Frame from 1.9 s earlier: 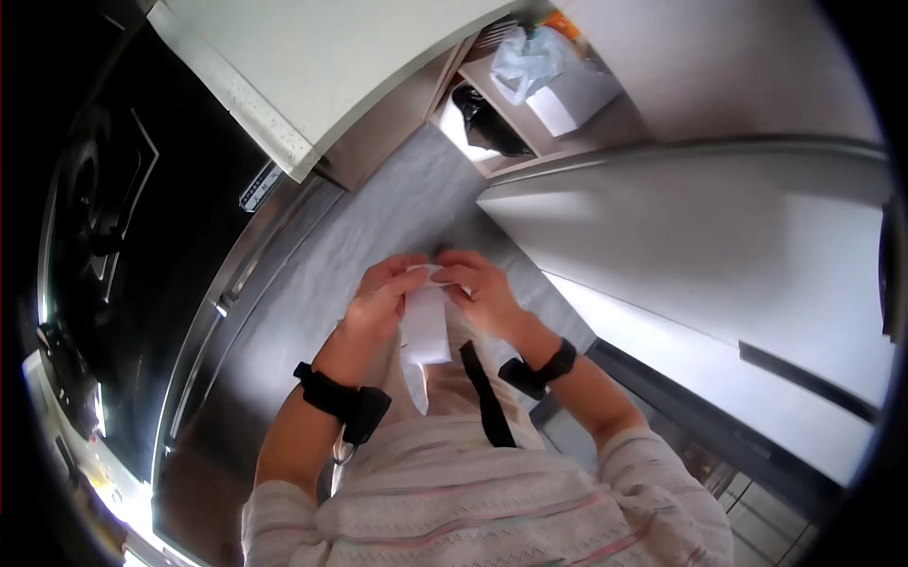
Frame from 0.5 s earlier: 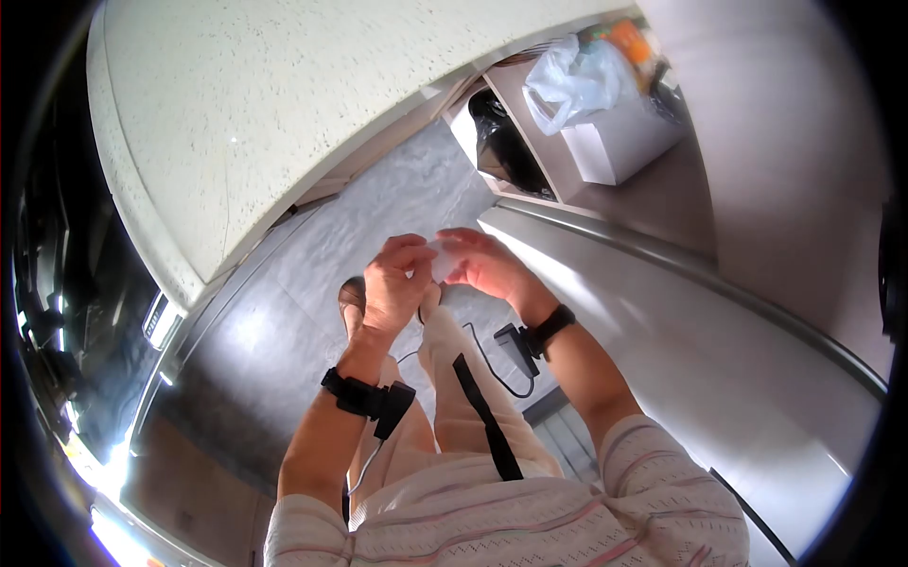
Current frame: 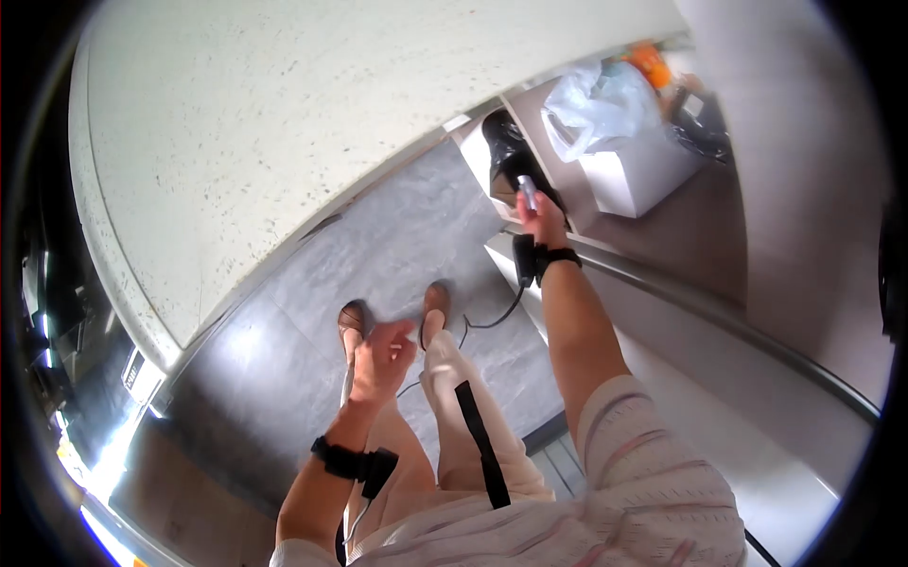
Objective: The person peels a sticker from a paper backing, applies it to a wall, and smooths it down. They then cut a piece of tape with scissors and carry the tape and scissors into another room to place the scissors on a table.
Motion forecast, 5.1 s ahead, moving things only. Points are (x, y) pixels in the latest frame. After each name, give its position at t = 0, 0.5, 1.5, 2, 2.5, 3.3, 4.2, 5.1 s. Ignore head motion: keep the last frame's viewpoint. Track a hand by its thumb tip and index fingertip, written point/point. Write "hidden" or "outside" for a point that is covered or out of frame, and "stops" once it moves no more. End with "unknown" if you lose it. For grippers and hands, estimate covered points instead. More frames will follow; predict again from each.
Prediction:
left hand: (413, 338)/(411, 324) (378, 371)/(374, 355) (214, 515)/(209, 508) (119, 494)/(120, 489) (112, 484)/(114, 483) (112, 476)/(114, 469) (118, 470)/(121, 463) (101, 476)/(87, 464)
right hand: (538, 186)/(529, 185) (522, 182)/(523, 178) (237, 502)/(234, 491) (115, 504)/(115, 503) (95, 471)/(94, 469) stops

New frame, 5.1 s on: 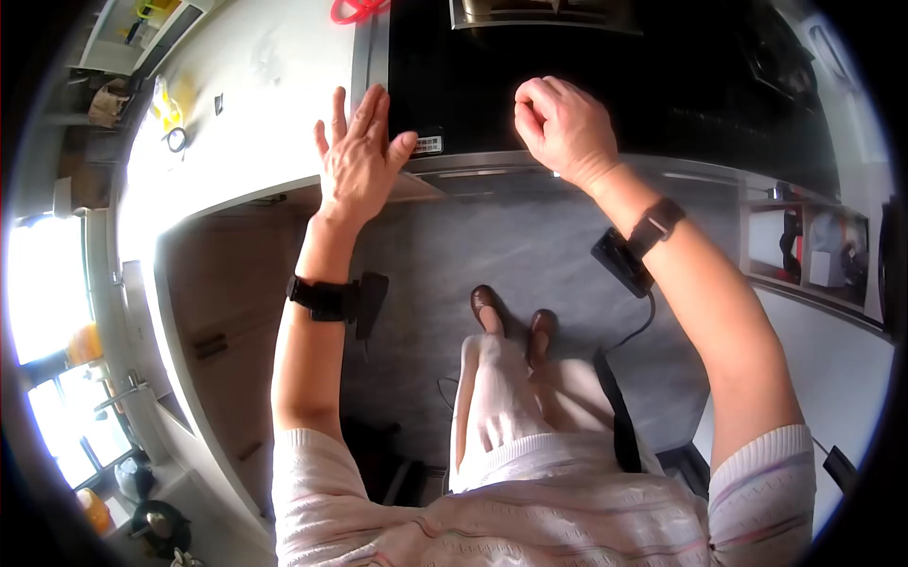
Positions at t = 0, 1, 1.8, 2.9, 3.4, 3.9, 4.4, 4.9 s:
red-handled scissors: (355, 7) (355, 7) (355, 7) (359, 1) (357, 13) (364, 2) outside outside
left hand: (414, 132)/(379, 92) (411, 70)/(389, 24) (455, 194)/(398, 118) outside outside (341, 13)/outside outside outside
right hand: (525, 101)/(533, 104) (529, 94)/(535, 95) (532, 98)/(539, 98) (535, 90)/(536, 84) stops

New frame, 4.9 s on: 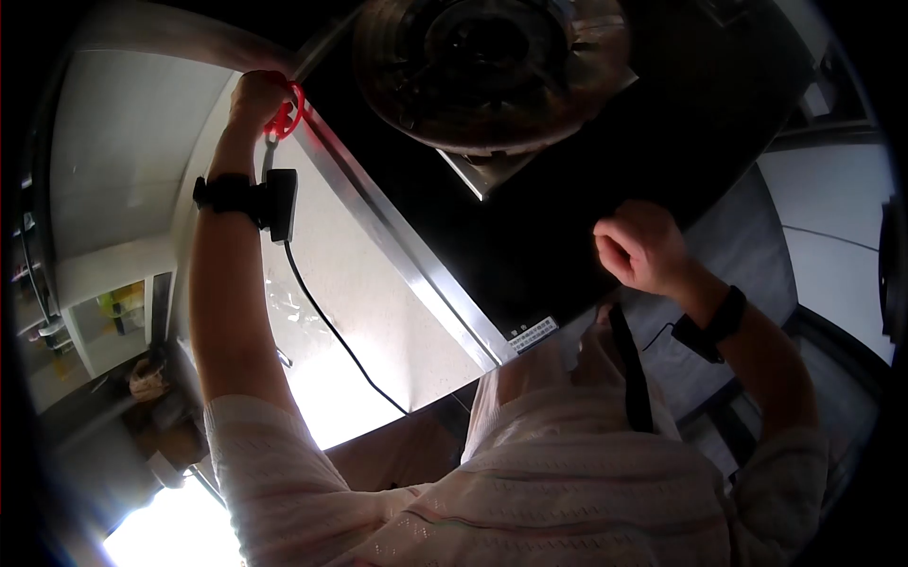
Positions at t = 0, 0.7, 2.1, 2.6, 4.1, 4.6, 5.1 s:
red-handled scissors: (279, 123) (289, 115) (292, 120) (294, 121) (308, 136) (301, 137) (309, 145)
left hand: (290, 91)/(281, 73) (294, 88)/(288, 90) (290, 99)/(286, 99) (281, 87)/(284, 89) (294, 104)/(295, 113) (286, 109)/(283, 110) (305, 112)/(293, 105)
right hand: (603, 234)/(606, 231) (603, 235)/(606, 235) (609, 232)/(612, 232) (606, 235)/(610, 235) (624, 226)/(630, 227) (616, 229)/(622, 232) (613, 233)/(621, 236)

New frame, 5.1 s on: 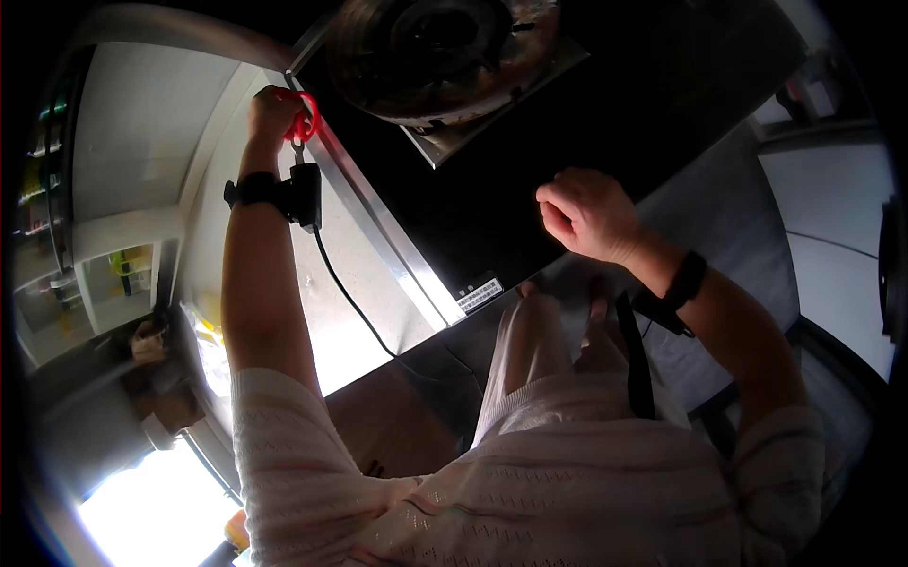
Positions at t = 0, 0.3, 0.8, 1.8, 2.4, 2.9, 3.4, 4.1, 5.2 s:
red-handled scissors: (302, 126) (303, 129) (311, 129) (316, 149) (325, 160) (330, 170) (345, 180) (332, 175) (350, 197)
left hand: (299, 98)/(290, 92) (302, 99)/(293, 89) (311, 97)/(303, 91) (331, 114)/(315, 104) (337, 125)/(318, 113) (344, 135)/(324, 122) (355, 142)/(338, 132) (345, 140)/(328, 127) (362, 162)/(342, 147)

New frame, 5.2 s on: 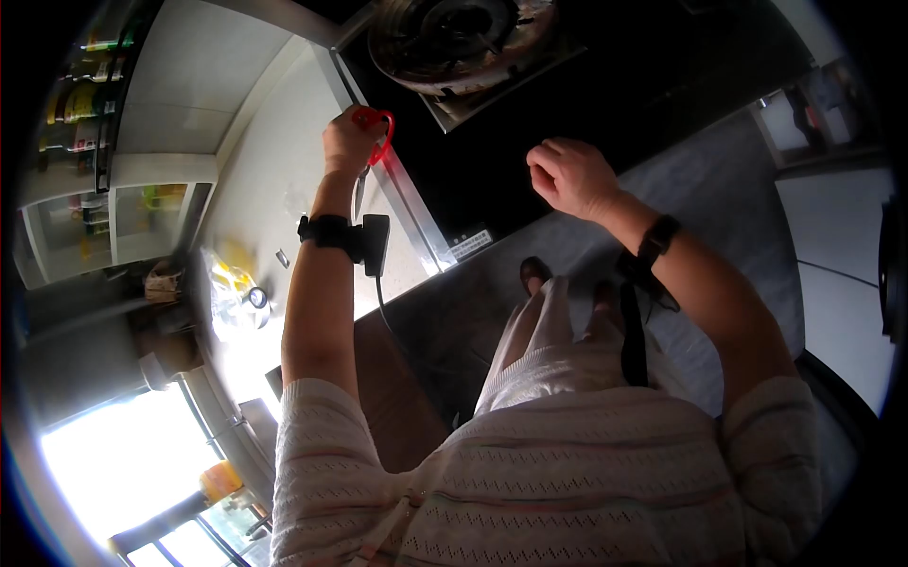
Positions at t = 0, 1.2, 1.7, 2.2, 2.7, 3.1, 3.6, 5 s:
red-handled scissors: (370, 150) (387, 175) (394, 184) (399, 192) (403, 198) (406, 206) (420, 226) (426, 259)
left hand: (385, 121)/(370, 108) (400, 146)/(384, 131) (403, 154)/(388, 142) (408, 160)/(390, 148) (411, 166)/(394, 155) (415, 175)/(398, 164) (428, 198)/(411, 184) (437, 229)/(420, 217)

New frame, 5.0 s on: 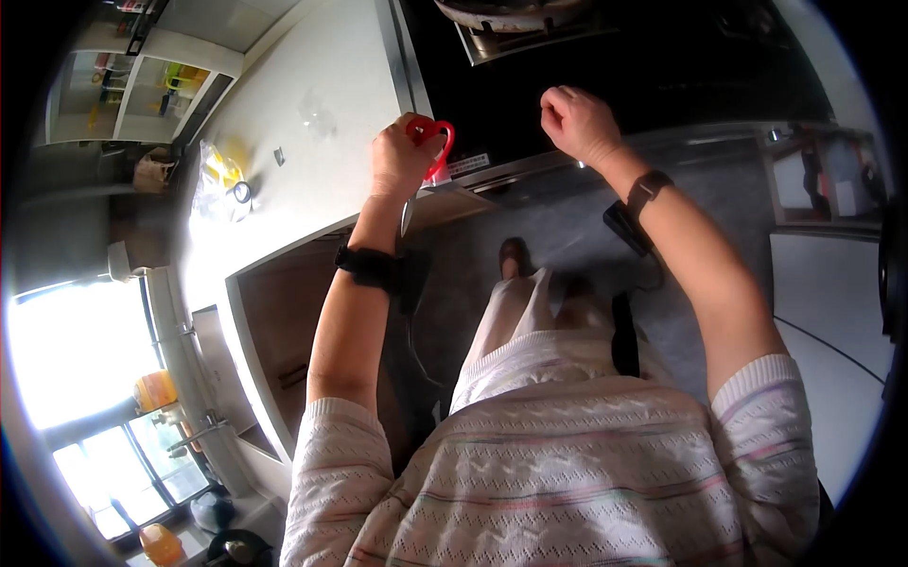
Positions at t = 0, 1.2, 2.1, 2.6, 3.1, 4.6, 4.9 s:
red-handled scissors: (424, 163) (321, 188) (318, 179) (318, 179) (318, 179) hidden hidden
left hand: (443, 136)/(429, 125) (323, 167)/(308, 155) (303, 181)/(298, 172) (339, 173)/(334, 159) (424, 62)/(406, 40) outside outside
right hand: (548, 105)/(553, 105) (408, 93)/(416, 62) (395, 71)/(406, 38) (432, 181)/(432, 122) (533, 111)/(534, 82) stops

